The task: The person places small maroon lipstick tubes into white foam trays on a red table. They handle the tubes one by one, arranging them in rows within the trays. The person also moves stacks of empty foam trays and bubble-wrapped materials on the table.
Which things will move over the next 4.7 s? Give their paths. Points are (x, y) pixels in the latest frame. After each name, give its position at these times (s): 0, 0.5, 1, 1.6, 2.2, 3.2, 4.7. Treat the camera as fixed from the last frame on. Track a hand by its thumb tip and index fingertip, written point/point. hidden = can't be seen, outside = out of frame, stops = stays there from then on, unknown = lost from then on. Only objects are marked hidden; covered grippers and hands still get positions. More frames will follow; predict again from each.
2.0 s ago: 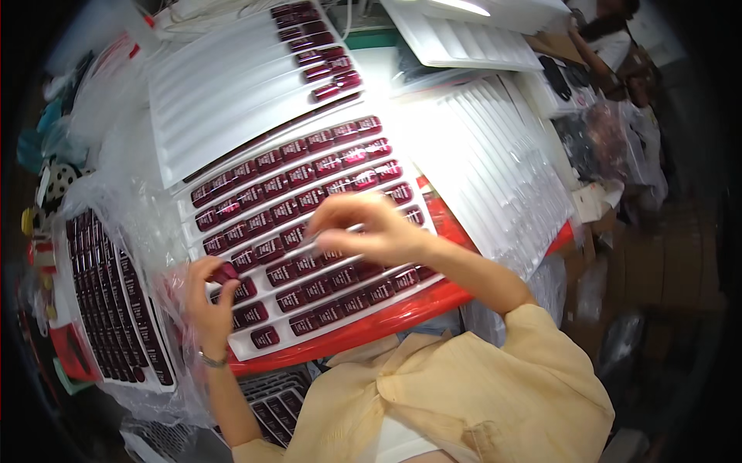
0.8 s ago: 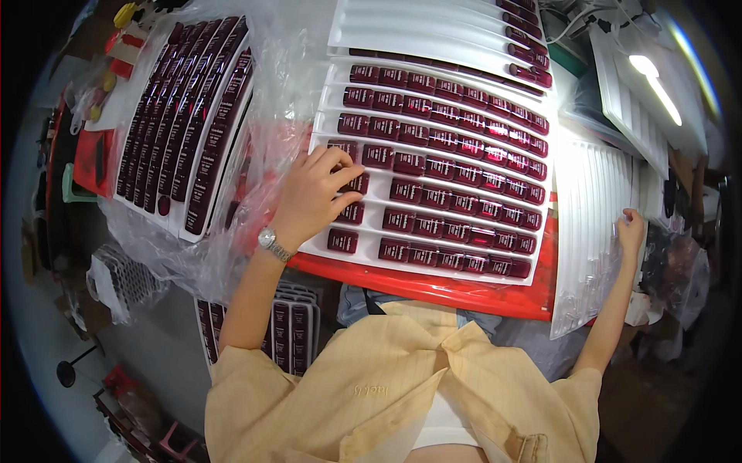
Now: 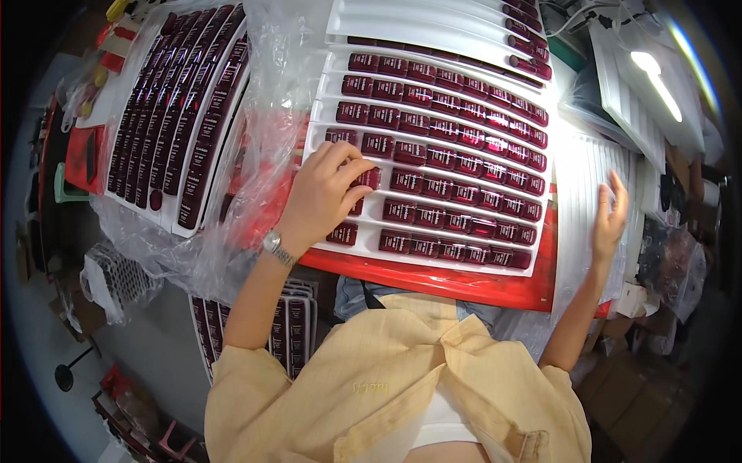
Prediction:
maroon lipstick tube: (329, 164) (329, 164) (329, 164) (324, 167) (319, 171) (345, 161) (345, 161)
maroon lipstick tube: (322, 196) (322, 196) (322, 196) (322, 196) (322, 196) (322, 196) (345, 213)
left hand: (365, 193)/(371, 166) outside/(566, 407) (501, 462)/(566, 424) (317, 174)/(321, 151) (319, 181)/(317, 158) (360, 204)/(358, 178) (352, 230)/(350, 200)
right hand: (601, 187)/(613, 173) (600, 221)/(615, 219) (606, 221)/(616, 219) (591, 189)/(585, 181) (498, 193)/(513, 172) (605, 220)/(612, 211) (359, 223)/(359, 185)

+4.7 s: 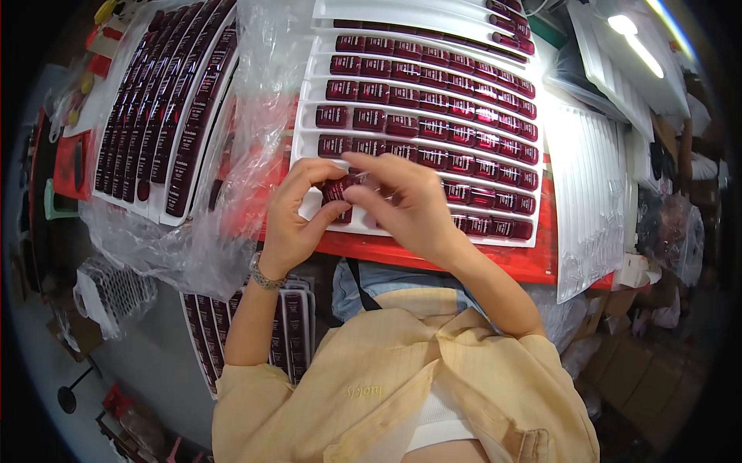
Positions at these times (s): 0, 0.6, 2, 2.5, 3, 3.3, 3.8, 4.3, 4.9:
maroon lipstick tube: (339, 188) (330, 176) (331, 163) stops
maroon lipstick tube: (160, 174) (160, 174) (150, 176) (374, 254) (335, 210) (323, 213) stops
white foam tray of maroon tubes: (165, 106) (165, 106) (165, 106) (165, 106) (165, 106) (165, 106) (189, 109) (189, 107) (192, 118)
left hand: (346, 206)/(343, 174) (330, 218)/(334, 185) (160, 175)/(144, 169) (368, 263)/(359, 233) (323, 223)/(323, 205) (273, 212)/(241, 176) (113, 222)/(112, 213) (100, 192)/(104, 193) (109, 191)/(115, 181)
right hand: (354, 195)/(351, 156) (441, 158)/(424, 163) (608, 223)/(612, 217) (407, 281)/(398, 242) (531, 169)/(525, 162) (271, 86)/(260, 69) (264, 2)/(282, 13) outside/(252, 6) (268, 31)/(271, 21)

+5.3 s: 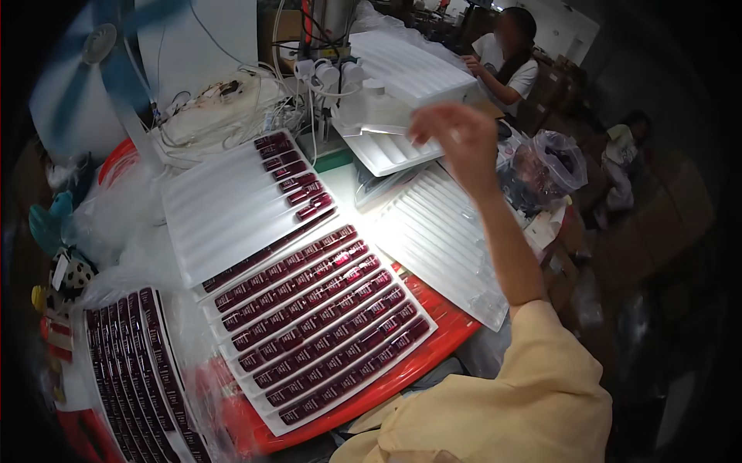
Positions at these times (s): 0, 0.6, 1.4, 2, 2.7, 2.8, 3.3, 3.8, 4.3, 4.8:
white foam tray of maroon tubes: (139, 376) (132, 386) (127, 403) (143, 362) (152, 370) (151, 371) (148, 384) (145, 387) (128, 399) (257, 340)
empty white foam tray: (406, 64) (403, 71) (410, 46) (433, 195) (314, 328) (300, 356) stops
left hand: outside/(129, 457) outside outside (127, 448)/(127, 444) (120, 439)/(124, 448) (118, 442)/(121, 450) (118, 444)/(118, 441) (108, 439)/(110, 440) unknown
right hand: (413, 125)/(409, 123) (466, 82)/(475, 87) (468, 42)/(466, 40) (521, 189)/(519, 182) (311, 240)/(304, 216) (230, 304)/(219, 295) (153, 282)/(163, 284) (129, 283)/(136, 280) (118, 285)/(122, 280) (414, 248)/(402, 240)

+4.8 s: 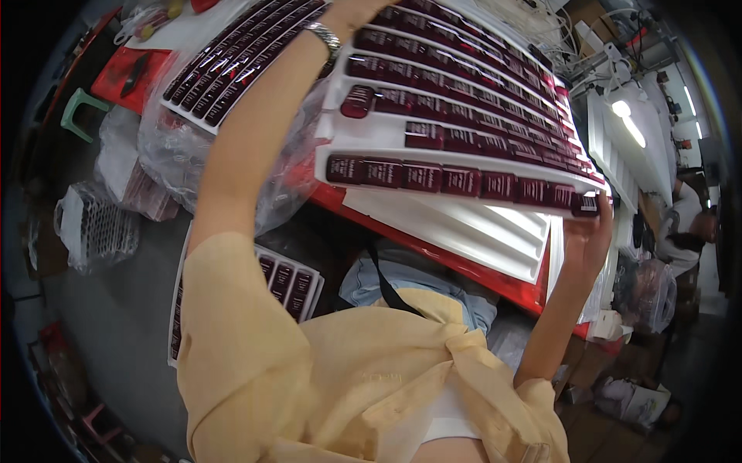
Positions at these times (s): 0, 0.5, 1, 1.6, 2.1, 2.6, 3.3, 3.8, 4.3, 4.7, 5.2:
white foam tray of maroon tubes: (464, 110) (459, 169) (453, 177) (448, 183) stops
maroon lipstick tube: (555, 162) (555, 162) (555, 162) (555, 162) (561, 163) (573, 209) (540, 175) (553, 185) (546, 194) (533, 186) (513, 75)
maroon lipstick tube: hidden hidden (546, 172) (546, 172) (546, 172) (546, 172) (547, 176) (567, 191) (557, 195) (543, 188) (531, 84)
maroon lipstick tube: hidden hidden (545, 190) (545, 190) (545, 190) (545, 190) (545, 190) (545, 191) (545, 192) (546, 193) (521, 79)
left hand: outside (439, 69)/(430, 62) (419, 63)/(411, 62) (388, 80)/(381, 74) (550, 161)/(548, 142) (563, 213)/(570, 211) (539, 182)/(544, 169) (558, 201)/(570, 185) (559, 218)/(558, 198) (536, 196)/(544, 182) (522, 86)/(523, 73)
right hand: (600, 195)/(596, 184) (542, 264)/(539, 255) (531, 263)/(530, 263) (521, 267)/(530, 258) (595, 251)/(603, 249) (577, 228)/(583, 217) (595, 247)/(600, 241) (576, 193)/(577, 187) (592, 175)/(596, 174) (577, 210)/(573, 203) (580, 212)/(581, 203)

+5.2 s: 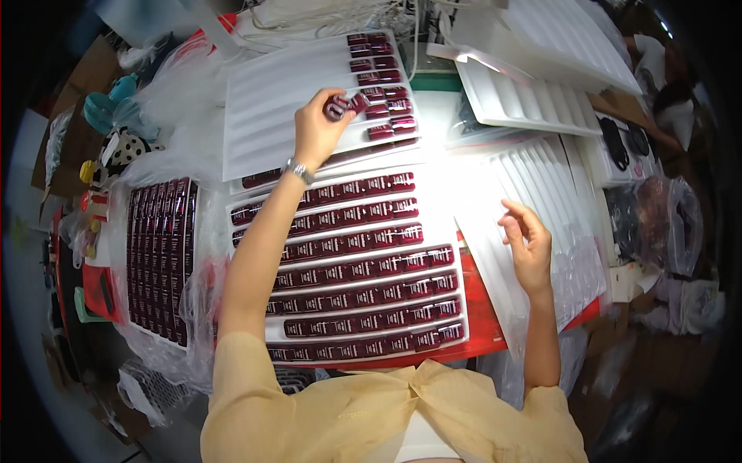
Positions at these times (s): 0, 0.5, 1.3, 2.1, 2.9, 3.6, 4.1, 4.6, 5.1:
maroon lipstick tube: (335, 109) (351, 134) (357, 135) stops
maroon lipstick tube: (357, 103) (351, 117) stops
maroon lipstick tube: (439, 257) (439, 257) (449, 257) (436, 284) (440, 328) (340, 209) (331, 59) (346, 87) (350, 80)
maroon lipstick tube: (444, 282) (444, 282) (444, 282) (446, 278) (449, 316) (357, 190) (332, 57) (342, 71) (347, 66)
maroon lipstick tube: (448, 308) (448, 308) (448, 308) (448, 308) (454, 305) (396, 185) (358, 101) (337, 58) (345, 53)
left hand: (352, 113)/(343, 97) (373, 136)/(339, 87) (447, 269)/(449, 248) (439, 288)/(441, 272) (433, 315)/(449, 302) (383, 207)/(377, 183) (328, 64)/(327, 49) (323, 41)/(323, 48) (423, 174)/(427, 147)
right hand: (504, 222)/(504, 204) (497, 244)/(497, 232) (538, 250)/(525, 248) (521, 262)/(514, 261) (567, 232)/(573, 212) (514, 263)/(512, 248) (524, 251)/(516, 248) (529, 253)/(522, 251) (567, 274)/(574, 269)

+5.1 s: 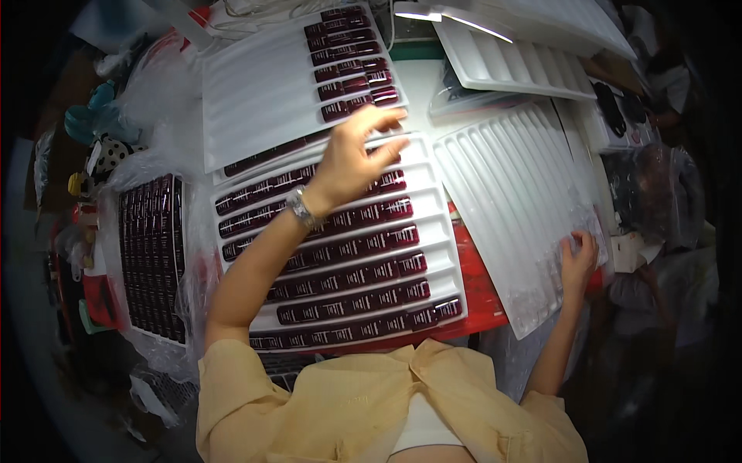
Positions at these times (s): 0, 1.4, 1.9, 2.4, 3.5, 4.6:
maroon lipstick tube: (448, 309) (289, 57) (310, 23) stops
maroon lipstick tube: (384, 154) (384, 154) (384, 154) (385, 155) (409, 168) (405, 151)
maroon lipstick tube: (355, 160) (355, 160) (355, 160) hidden hidden (376, 155)
left hand: (403, 144)/(405, 116) (292, 53)/(287, 41) (306, 24)/(289, 20) (383, 167)/(381, 150) (408, 184)/(411, 164) (372, 165)/(366, 148)
right hand: (566, 243)/(573, 237) (534, 224)/(529, 223) (586, 233)/(598, 225) (582, 226)/(590, 217) (526, 216)/(545, 188) (562, 188)/(566, 177)

